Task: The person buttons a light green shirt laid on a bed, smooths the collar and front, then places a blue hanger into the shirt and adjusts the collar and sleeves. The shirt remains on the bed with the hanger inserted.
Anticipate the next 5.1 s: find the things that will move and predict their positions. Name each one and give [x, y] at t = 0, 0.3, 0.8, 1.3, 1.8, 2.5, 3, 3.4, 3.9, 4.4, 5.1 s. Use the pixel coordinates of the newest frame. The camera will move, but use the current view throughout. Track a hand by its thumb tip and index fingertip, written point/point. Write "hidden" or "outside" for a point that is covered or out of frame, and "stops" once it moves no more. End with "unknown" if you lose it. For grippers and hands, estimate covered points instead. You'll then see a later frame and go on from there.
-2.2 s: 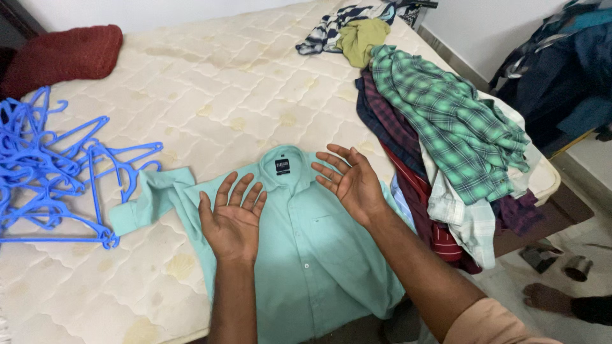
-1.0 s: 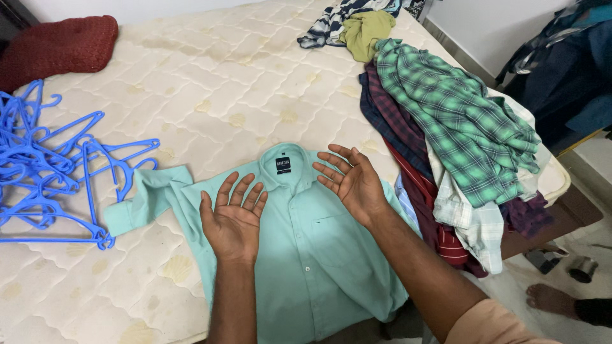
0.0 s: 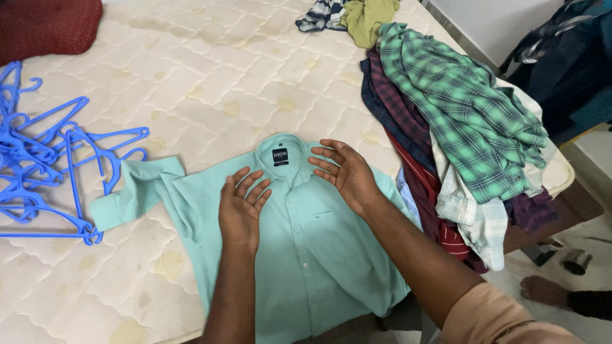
light green button-up shirt: [300, 241] [300, 241] [300, 241] [297, 235] [298, 236] [297, 236] [297, 235] [298, 236] [298, 236] [297, 233] [293, 213]
left hand: [228, 178]/[249, 171] [262, 191]/[267, 186] [283, 202]/[280, 199] [285, 201]/[283, 200] [286, 201]/[286, 201] [282, 201]/[283, 199] [284, 200]/[284, 199] [284, 201]/[283, 200] [257, 205]/[252, 191] [236, 200]/[236, 200] [216, 157]/[215, 160]
right hand: [340, 144]/[322, 142] [313, 163]/[305, 161] [297, 193]/[295, 192] [294, 200]/[292, 197] [293, 201]/[293, 202] [289, 201]/[294, 204] [289, 202]/[294, 204] [289, 201]/[291, 203] [320, 187]/[319, 175] [334, 175]/[334, 173] [330, 127]/[332, 126]

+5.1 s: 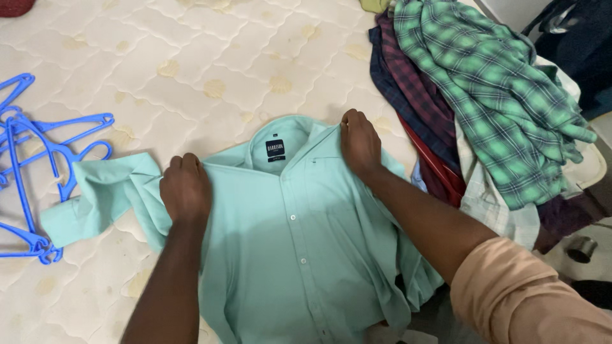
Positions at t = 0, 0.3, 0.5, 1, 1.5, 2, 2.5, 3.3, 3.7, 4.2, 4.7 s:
light green button-up shirt: [297, 234] [296, 230] [295, 230] [299, 242] [300, 241] [301, 241] [301, 241] [299, 247] [301, 244] [298, 229] [296, 228]
left hand: [197, 163]/[196, 167] [208, 168]/[206, 171] [217, 169]/[211, 170] [284, 192]/[276, 189] [285, 193]/[282, 192] [287, 196]/[281, 196] [288, 198]/[283, 198] [242, 216]/[229, 200] [225, 209]/[221, 207] [211, 165]/[208, 169] [238, 174]/[230, 166]
right hand: [343, 124]/[345, 122] [339, 138]/[341, 136] [334, 146]/[337, 134] [302, 187]/[309, 185] [295, 196]/[294, 188] [292, 197]/[293, 196] [290, 198]/[292, 198] [326, 194]/[332, 168] [342, 181]/[343, 169] [331, 136]/[334, 128] [318, 160]/[319, 131]

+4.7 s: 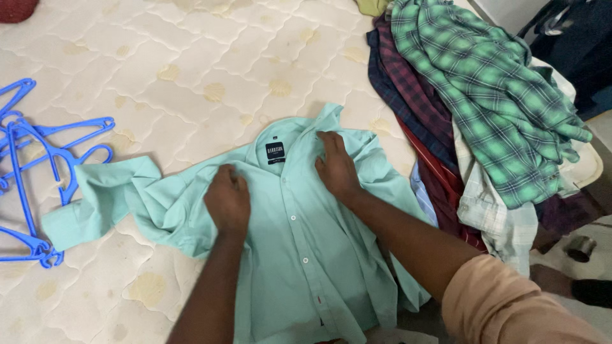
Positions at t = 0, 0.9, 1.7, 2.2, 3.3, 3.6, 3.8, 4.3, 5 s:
left hand: [239, 176]/[232, 169] [289, 188]/[284, 188] [287, 194]/[283, 193] [283, 194]/[281, 190] [205, 172]/[201, 174] [220, 177]/[214, 173] [249, 178]/[243, 171] [291, 190]/[287, 188] [293, 197]/[289, 199]
right hand: [320, 162]/[320, 133] [294, 189]/[293, 185] [291, 196]/[293, 194] [297, 190]/[295, 187] [336, 143]/[341, 142] [330, 154]/[335, 146] [321, 162]/[325, 148] [304, 198]/[302, 191] [298, 198]/[297, 198]

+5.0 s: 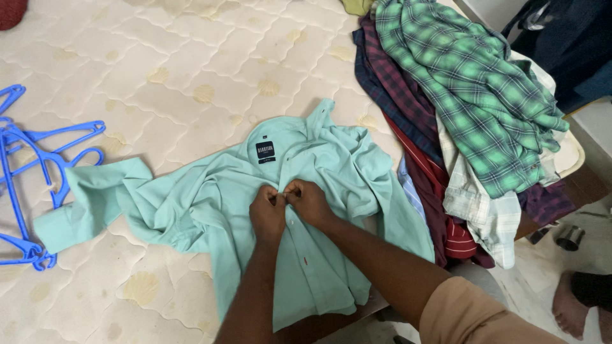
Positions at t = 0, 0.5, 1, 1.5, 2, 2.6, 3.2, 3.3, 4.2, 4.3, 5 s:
left hand: [282, 195]/[278, 197] [280, 197]/[279, 197] [280, 198]/[281, 194] [257, 198]/[254, 189] [225, 204]/[223, 202] [202, 173]/[196, 175] [216, 174]/[209, 172] [230, 173]/[223, 166] [282, 193]/[280, 192] [282, 194]/[280, 194] [283, 193]/[283, 196]
right hand: [286, 196]/[285, 195] [286, 196]/[286, 196] [290, 197]/[287, 194] [299, 191]/[298, 183] [330, 176]/[329, 171] [332, 142]/[334, 137] [315, 150]/[319, 140] [312, 156]/[317, 144] [288, 196]/[291, 191] [288, 196]/[290, 191] [287, 196]/[290, 196]

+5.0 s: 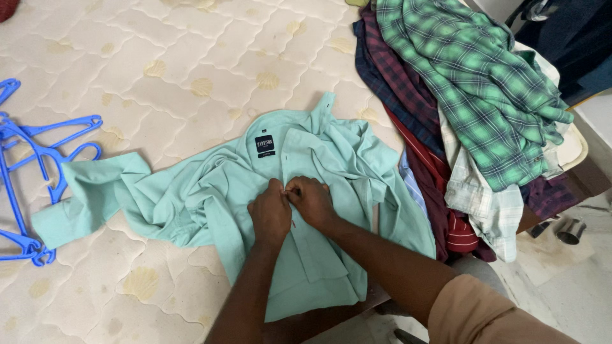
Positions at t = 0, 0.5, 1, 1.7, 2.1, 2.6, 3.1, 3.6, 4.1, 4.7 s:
light green button-up shirt: [293, 217] [289, 218] [287, 218] [282, 209] [280, 205] [274, 180] [258, 154] [260, 156] [270, 166] [272, 161]
left hand: [283, 191]/[282, 194] [283, 174]/[274, 162] [276, 198]/[270, 185] [234, 156]/[231, 147] [215, 148]/[210, 141] [197, 115]/[194, 115] [192, 89]/[176, 73] [232, 118]/[224, 106] [277, 137]/[262, 129] [289, 134]/[287, 138]
right hand: [287, 194]/[289, 194] [316, 173]/[321, 163] [302, 202]/[306, 192] [300, 144]/[303, 139] [311, 125]/[316, 109] [303, 92]/[307, 81] [287, 62]/[292, 53] [285, 104]/[283, 87] [331, 122]/[340, 99] [384, 61]/[388, 61]

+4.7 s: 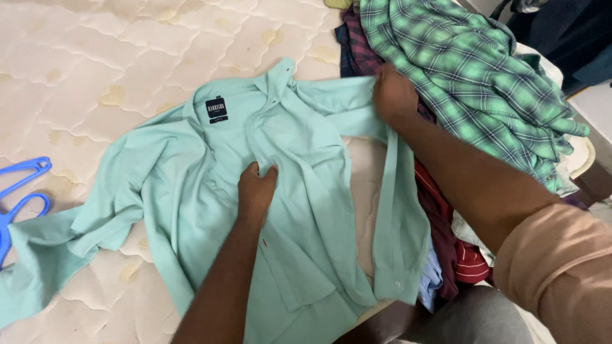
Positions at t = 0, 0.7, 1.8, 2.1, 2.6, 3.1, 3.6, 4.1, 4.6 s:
light green button-up shirt: [256, 201] [252, 206] [265, 205] [265, 202] [266, 199] [265, 200] [264, 201] [264, 201] [270, 202]
left hand: [274, 169]/[272, 173] [308, 183]/[309, 179] [342, 191]/[331, 176] [358, 201]/[343, 166] [432, 204]/[408, 158] [418, 256]/[405, 245] [440, 306]/[430, 299] [400, 271]/[397, 266] [400, 220]/[391, 214]
right hand: [381, 77]/[385, 77] [332, 174]/[345, 163] [342, 134]/[345, 120] [309, 127]/[324, 117] [369, 84]/[373, 81] [370, 83]/[379, 83] [341, 125]/[344, 101] [346, 127]/[340, 110] [349, 127]/[340, 113]

